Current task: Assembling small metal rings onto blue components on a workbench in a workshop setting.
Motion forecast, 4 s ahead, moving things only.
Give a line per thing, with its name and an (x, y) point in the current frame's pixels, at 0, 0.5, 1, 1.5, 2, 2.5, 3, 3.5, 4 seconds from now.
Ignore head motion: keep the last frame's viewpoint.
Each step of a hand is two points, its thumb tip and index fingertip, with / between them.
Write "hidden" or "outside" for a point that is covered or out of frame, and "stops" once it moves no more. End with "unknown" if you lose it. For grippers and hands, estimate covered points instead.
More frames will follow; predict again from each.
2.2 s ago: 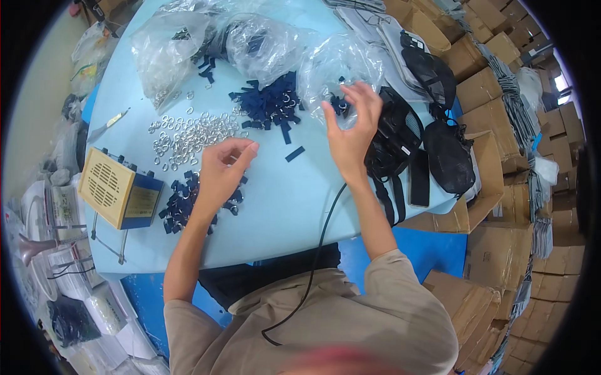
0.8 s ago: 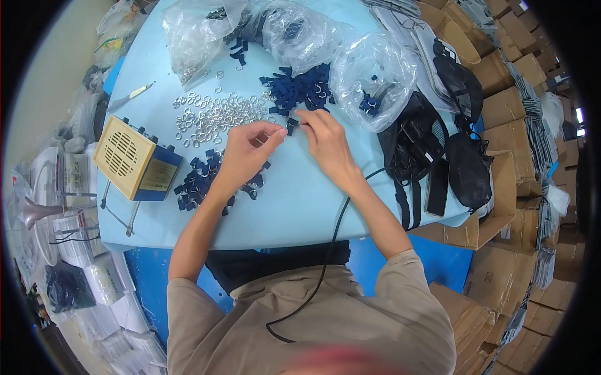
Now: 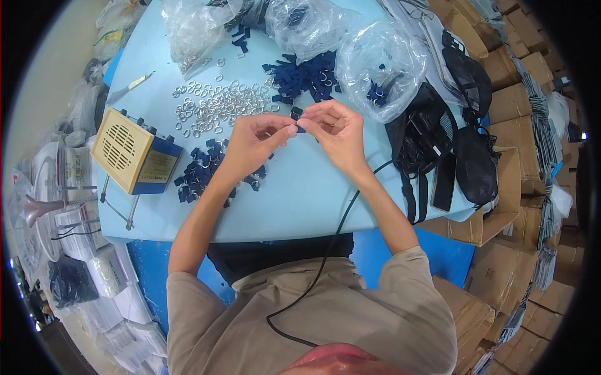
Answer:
blue fabric loop with metal ring: (300, 128) (295, 127) (297, 127) (297, 131) (298, 131) (316, 112) hidden hidden hidden
left hand: (294, 131)/(295, 127) (290, 126)/(290, 126) (289, 128)/(294, 128) (293, 127)/(292, 131) (290, 125)/(290, 133) (275, 119)/(276, 129) (279, 103)/(281, 113) (274, 106)/(275, 117) (279, 113)/(280, 107)
right hand: (301, 124)/(305, 111) (300, 126)/(303, 115) (303, 132)/(308, 123) (302, 132)/(305, 125) (304, 132)/(308, 126) (324, 114)/(330, 110) (305, 114)/(309, 106) (302, 123)/(303, 113) (298, 121)/(297, 116)

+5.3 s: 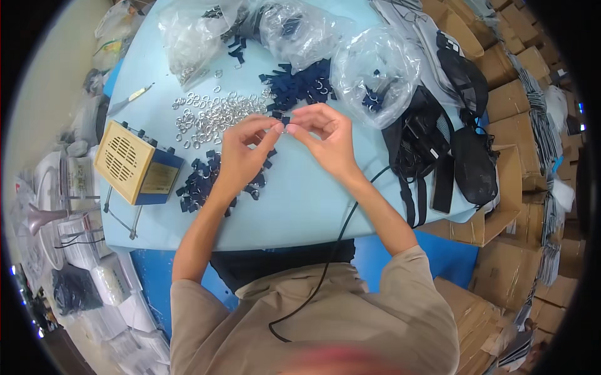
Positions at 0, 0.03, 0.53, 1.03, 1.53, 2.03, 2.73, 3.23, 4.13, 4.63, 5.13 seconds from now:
blue fabric loop with metal ring: hidden hidden hidden (291, 133) (296, 143) (295, 140) (285, 128) (287, 126) (285, 131) (330, 94) hidden
left hand: (278, 129)/(280, 125) (278, 129)/(281, 125) (280, 133)/(283, 130) (271, 136)/(268, 135) (283, 141)/(284, 136) (282, 139)/(284, 134) (283, 135)/(282, 130) (282, 134)/(283, 131) (277, 131)/(283, 131) (261, 123)/(266, 122) (271, 123)/(275, 123)
right hand: (289, 130)/(294, 115) (289, 130)/(295, 117) (292, 130)/(297, 123) (296, 142)/(294, 131) (294, 137)/(290, 121) (302, 144)/(296, 131) (291, 132)/(292, 122) (289, 134)/(290, 123) (290, 135)/(286, 129) (337, 92)/(340, 91) (309, 121)/(312, 106)

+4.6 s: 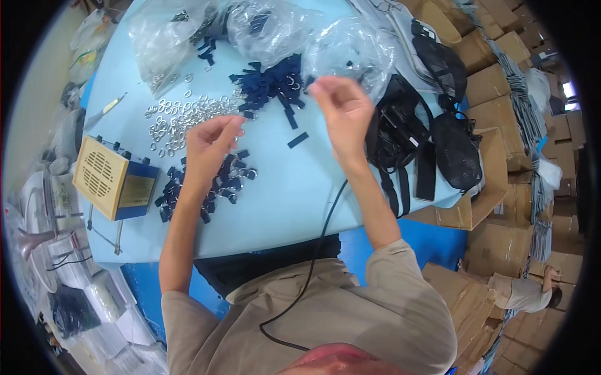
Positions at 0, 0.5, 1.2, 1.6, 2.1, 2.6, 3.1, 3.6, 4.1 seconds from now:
blue fabric loop with metal ring: hidden hidden (285, 101) (286, 104) (271, 131) (275, 136) (264, 123) (261, 131) hidden
left hand: (238, 122)/(244, 120) (249, 121)/(253, 121) (255, 123)/(258, 124) (254, 121)/(257, 121) (264, 135)/(267, 124) (269, 142)/(272, 131) (258, 127)/(261, 124) (255, 129)/(258, 127) (241, 125)/(240, 120)
right hand: (314, 85)/(318, 83) (288, 116)/(290, 101) (286, 106)/(287, 97) (288, 103)/(286, 100) (272, 121)/(270, 127) (270, 125)/(265, 123) (268, 128)/(270, 122) (266, 131)/(269, 125) (266, 129)/(261, 114)

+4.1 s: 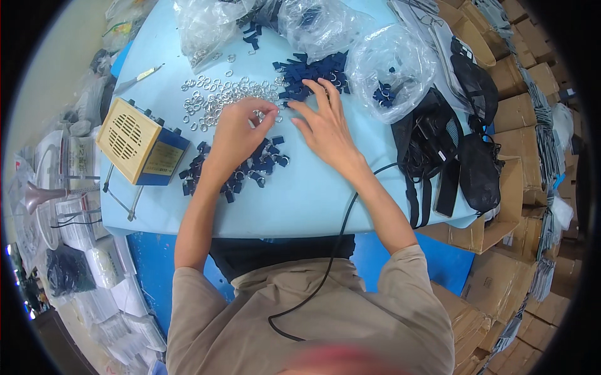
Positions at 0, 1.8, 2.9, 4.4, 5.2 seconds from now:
blue fabric loop with metal ring: (286, 104) (299, 113) (303, 119) hidden hidden
left hand: (275, 113)/(274, 108) (293, 120)/(295, 116) (287, 111)/(293, 115) (288, 109)/(287, 101) (283, 109)/(288, 108)
right hand: (298, 121)/(295, 106) (301, 118)/(304, 111) (309, 118)/(305, 114) (292, 108)/(286, 98) (296, 108)/(291, 103)

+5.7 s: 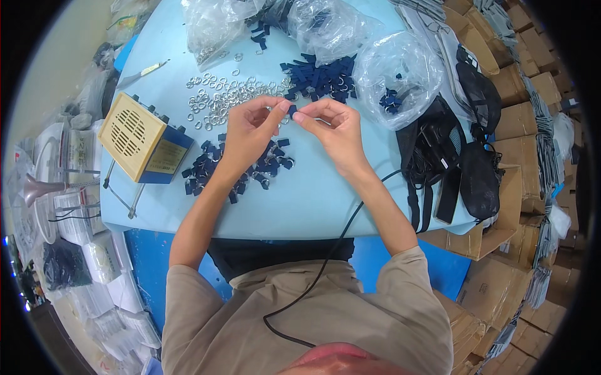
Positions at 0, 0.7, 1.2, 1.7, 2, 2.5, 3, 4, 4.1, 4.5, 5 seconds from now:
blue fabric loop with metal ring: (291, 111) (297, 111) (400, 79) hidden hidden hidden hidden hidden hidden hidden hidden
blue fabric loop with metal ring: hidden hidden (292, 94) (292, 94) (299, 107) (296, 107) (291, 115) hidden hidden hidden hidden
blue fabric loop with metal ring: hidden hidden hidden hidden hidden hidden hidden (314, 102) (315, 105) (304, 108) (304, 119)
left hand: (287, 106)/(289, 106) (289, 111)/(292, 108) (281, 100)/(284, 101) (279, 98)/(278, 97) (281, 100)/(280, 100) (292, 110)/(294, 106) (287, 114)/(289, 111) (282, 103)/(285, 103) (283, 104)/(286, 104) (291, 111)/(292, 106) (298, 122)/(299, 122)
right hand: (296, 117)/(301, 113) (306, 115)/(306, 107) (403, 81)/(409, 78) (300, 115)/(295, 99) (307, 112)/(304, 102) (300, 114)/(306, 103) (296, 118)/(295, 113) (319, 109)/(319, 98) (320, 109)/(318, 101) (311, 106)/(309, 103) (305, 113)/(305, 110)

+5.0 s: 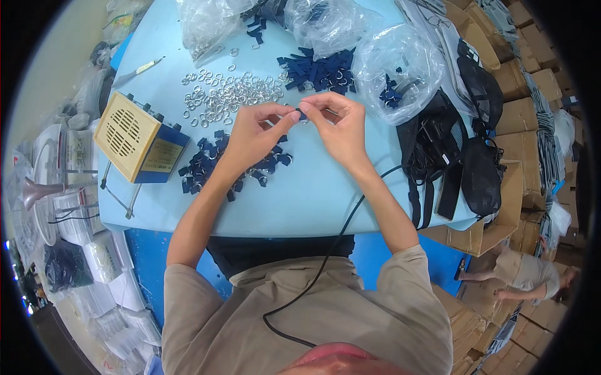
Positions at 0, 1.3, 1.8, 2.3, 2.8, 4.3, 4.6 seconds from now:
left hand: (295, 117)/(297, 117) (285, 106)/(287, 105) (288, 106)/(289, 106) (287, 106)/(288, 105) (286, 107)/(289, 105) (291, 109)/(291, 103) (295, 113)/(295, 104)
right hand: (302, 108)/(302, 104) (382, 77)/(386, 70) (302, 108)/(300, 92) (302, 105)/(306, 92) (295, 111)/(295, 107) (304, 103)/(305, 99) (298, 111)/(301, 103)

